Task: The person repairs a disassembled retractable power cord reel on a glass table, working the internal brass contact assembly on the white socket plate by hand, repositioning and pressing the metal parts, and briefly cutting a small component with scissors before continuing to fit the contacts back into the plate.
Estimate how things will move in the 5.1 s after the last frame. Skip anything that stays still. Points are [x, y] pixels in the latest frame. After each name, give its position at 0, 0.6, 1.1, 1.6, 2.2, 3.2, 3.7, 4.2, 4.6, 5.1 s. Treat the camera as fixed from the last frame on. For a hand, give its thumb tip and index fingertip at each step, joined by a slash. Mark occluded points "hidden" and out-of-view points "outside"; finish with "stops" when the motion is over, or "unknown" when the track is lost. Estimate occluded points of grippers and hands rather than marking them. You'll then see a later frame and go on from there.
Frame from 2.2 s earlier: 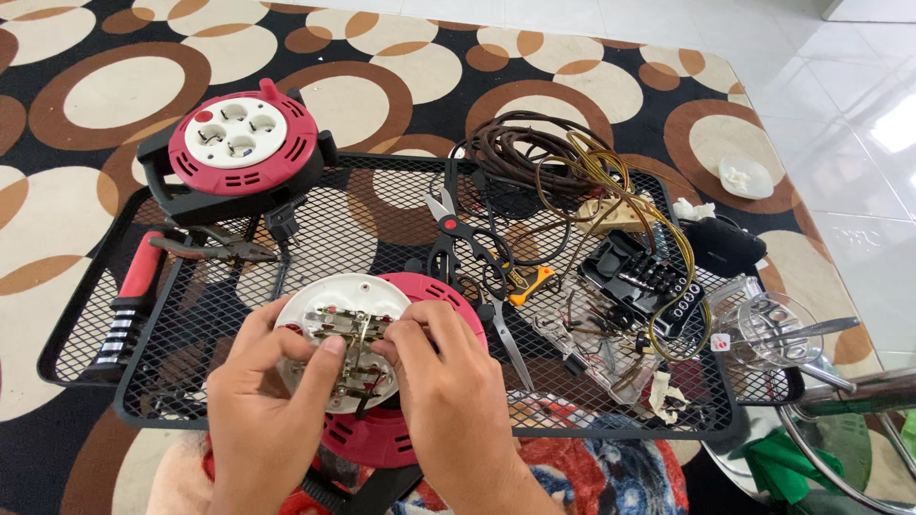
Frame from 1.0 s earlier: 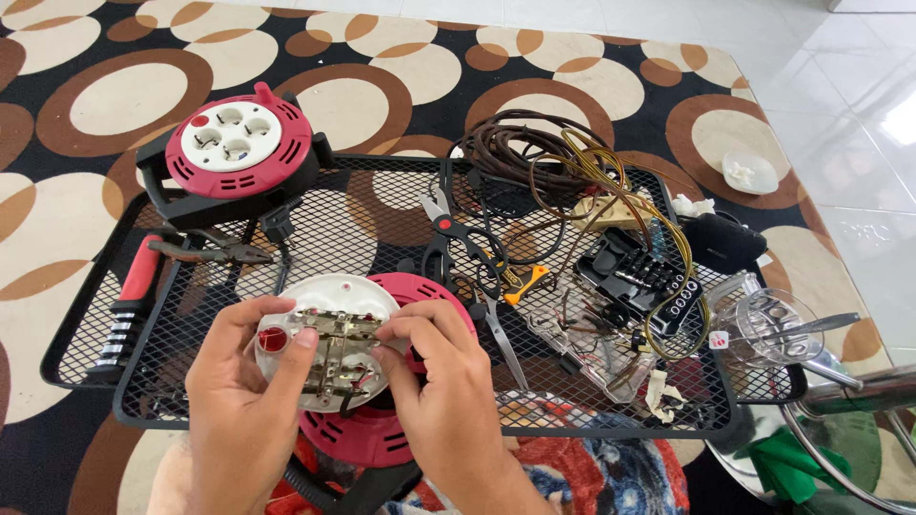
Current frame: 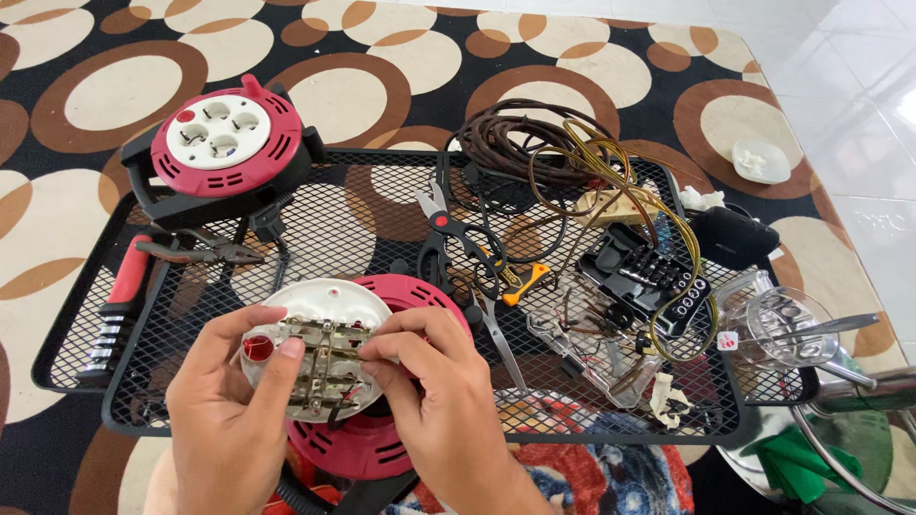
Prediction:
white round socket plate with brass contacts: [318, 348] [321, 349] [301, 344] [284, 342] [302, 344] [289, 350] [285, 337] [289, 324] [289, 326] [304, 320]
left hand: [292, 344]/[282, 310] [296, 344]/[281, 313] [284, 347]/[261, 323] [275, 353]/[243, 335] [279, 329]/[271, 299] [248, 347]/[230, 299] [245, 340]/[225, 281] [249, 325]/[231, 269] [257, 326]/[238, 271] [306, 301]/[305, 257]
right hand: [371, 366]/[373, 349] [376, 371]/[376, 346] [319, 443]/[364, 427] [326, 398]/[349, 385] [346, 379]/[354, 372] [356, 394]/[357, 378] [344, 395]/[347, 382] [344, 385]/[360, 365] [358, 374]/[359, 342] [374, 385]/[391, 379]

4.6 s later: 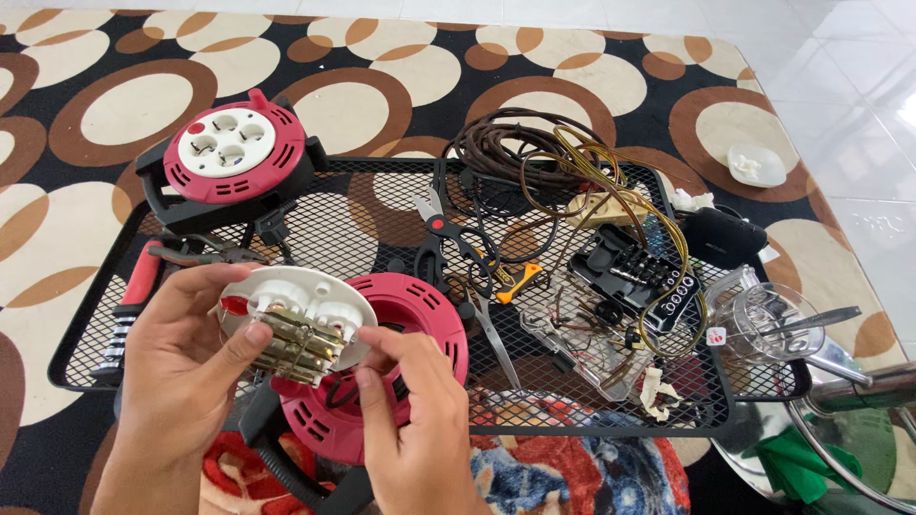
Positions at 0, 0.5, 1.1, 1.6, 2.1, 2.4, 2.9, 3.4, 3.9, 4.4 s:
white round socket plate with brass contacts: [298, 325] [312, 319] [311, 319] [303, 323] [295, 330] [291, 348] [340, 342] [364, 346] stops
left hand: [265, 324]/[247, 271] [315, 300]/[313, 258] [307, 306]/[309, 257] [290, 310]/[286, 262] [276, 320]/[270, 268] [283, 325]/[277, 281] [348, 308]/[360, 280] [342, 351]/[345, 333] [368, 387]/[363, 368] [367, 381]/[361, 368]
right hand: [364, 371]/[366, 340] [381, 382]/[397, 376] [415, 365]/[418, 380] [341, 400]/[364, 378] [344, 378]/[356, 367] [351, 373]/[363, 365] [375, 373]/[396, 373] [380, 366]/[396, 367] [406, 387]/[406, 356] [412, 387]/[400, 369]

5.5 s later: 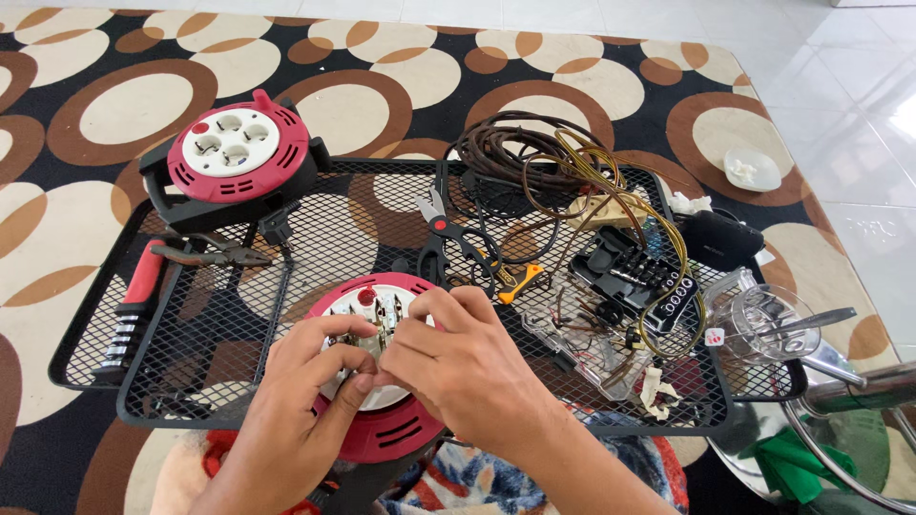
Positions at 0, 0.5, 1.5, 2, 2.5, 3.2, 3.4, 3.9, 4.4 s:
right hand: [399, 389]/[400, 374] [384, 397]/[379, 362] [382, 385]/[384, 369] [374, 384]/[391, 375] [380, 411]/[385, 361] [393, 387]/[407, 352] [388, 409]/[394, 368] [389, 389]/[403, 378] [387, 395]/[411, 393]

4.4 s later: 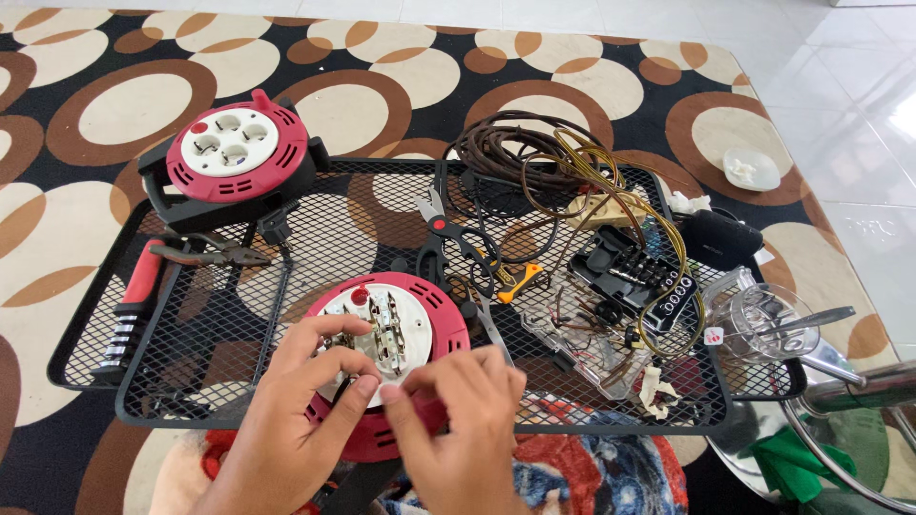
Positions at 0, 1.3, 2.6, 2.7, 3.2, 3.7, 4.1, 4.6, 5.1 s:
white round socket plate with brass contacts: [369, 345] [372, 340] [278, 318] [287, 315] [296, 315] [289, 321] [286, 319] [271, 328] [263, 337]
left hand: [368, 382]/[366, 377] [352, 349]/[326, 301] [257, 339]/[220, 285] [261, 340]/[230, 283] [263, 344]/[252, 280] [251, 348]/[254, 279] [249, 345]/[248, 279] [245, 353]/[213, 288] [254, 356]/[199, 292]
right hand: [388, 394]/[412, 392] [348, 375]/[364, 376] [326, 362]/[334, 355] [323, 363]/[333, 357] [324, 376]/[328, 363] [311, 396]/[317, 378] [308, 385]/[311, 375] [332, 373]/[334, 362] [340, 372]/[342, 362]

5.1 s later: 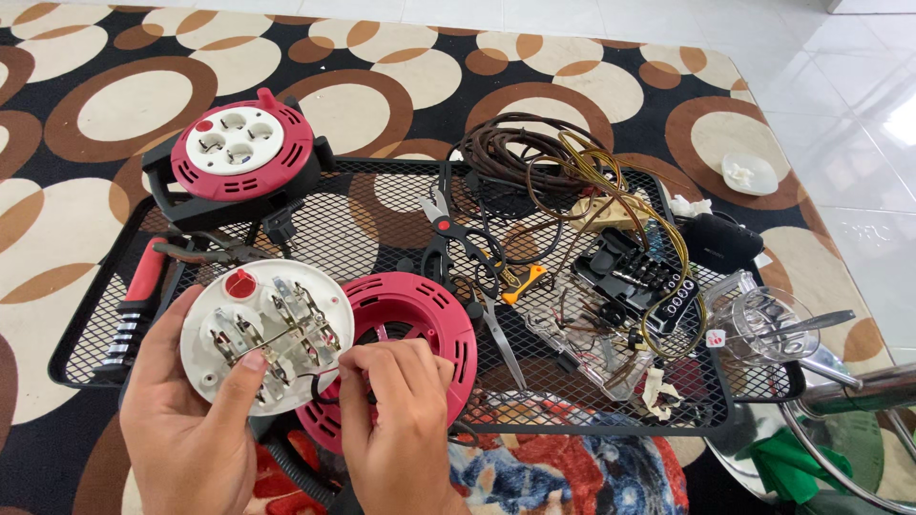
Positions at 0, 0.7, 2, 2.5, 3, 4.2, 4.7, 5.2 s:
left hand: [259, 355]/[204, 291] [256, 357]/[207, 292] [260, 359]/[217, 295] [261, 360]/[216, 293] [264, 366]/[212, 298] [263, 372]/[209, 304] [255, 368]/[212, 299] [243, 365]/[197, 303]
right hand: [345, 372]/[348, 362] [344, 376]/[347, 366] [328, 377]/[335, 370] [332, 376]/[337, 373] [332, 381]/[340, 375] [333, 391]/[338, 391] [296, 402]/[342, 382] [296, 391]/[323, 373]

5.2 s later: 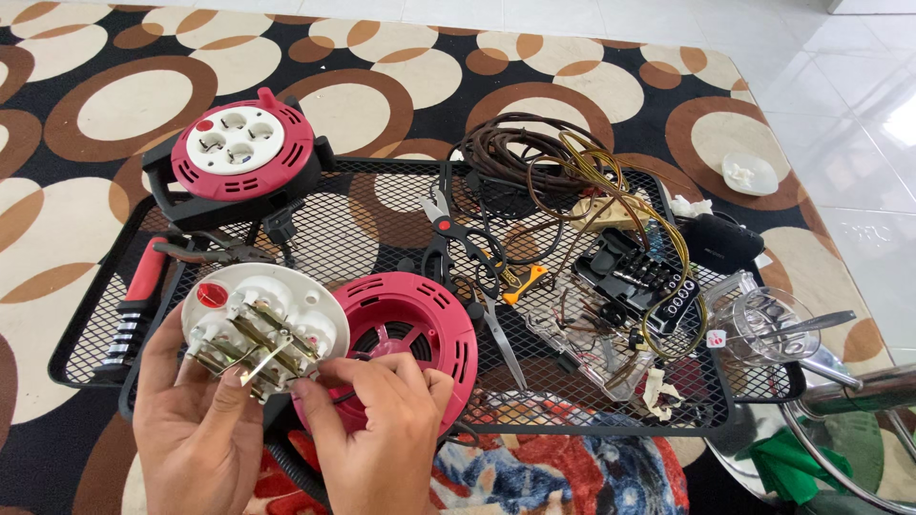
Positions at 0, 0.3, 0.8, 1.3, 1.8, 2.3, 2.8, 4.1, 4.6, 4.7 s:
white round socket plate with brass contacts: [266, 330] [262, 328] [320, 345] [328, 342] [335, 343] [333, 344] [331, 346] [317, 351] stops
left hand: [243, 365]/[197, 303] [242, 363]/[189, 302] [302, 340]/[292, 299] [340, 381]/[330, 348] [344, 377]/[343, 364] [347, 380]/[341, 364] [346, 381]/[341, 368] [330, 370]/[320, 359] stops
right hand: [296, 391]/[323, 372] [317, 387]/[327, 382] [356, 371]/[368, 368] [365, 361]/[366, 354] [383, 366]/[387, 336] [370, 386]/[351, 366] [393, 340]/[399, 318] [348, 372]/[353, 345] [351, 365]/[353, 349] [347, 373]/[349, 354]

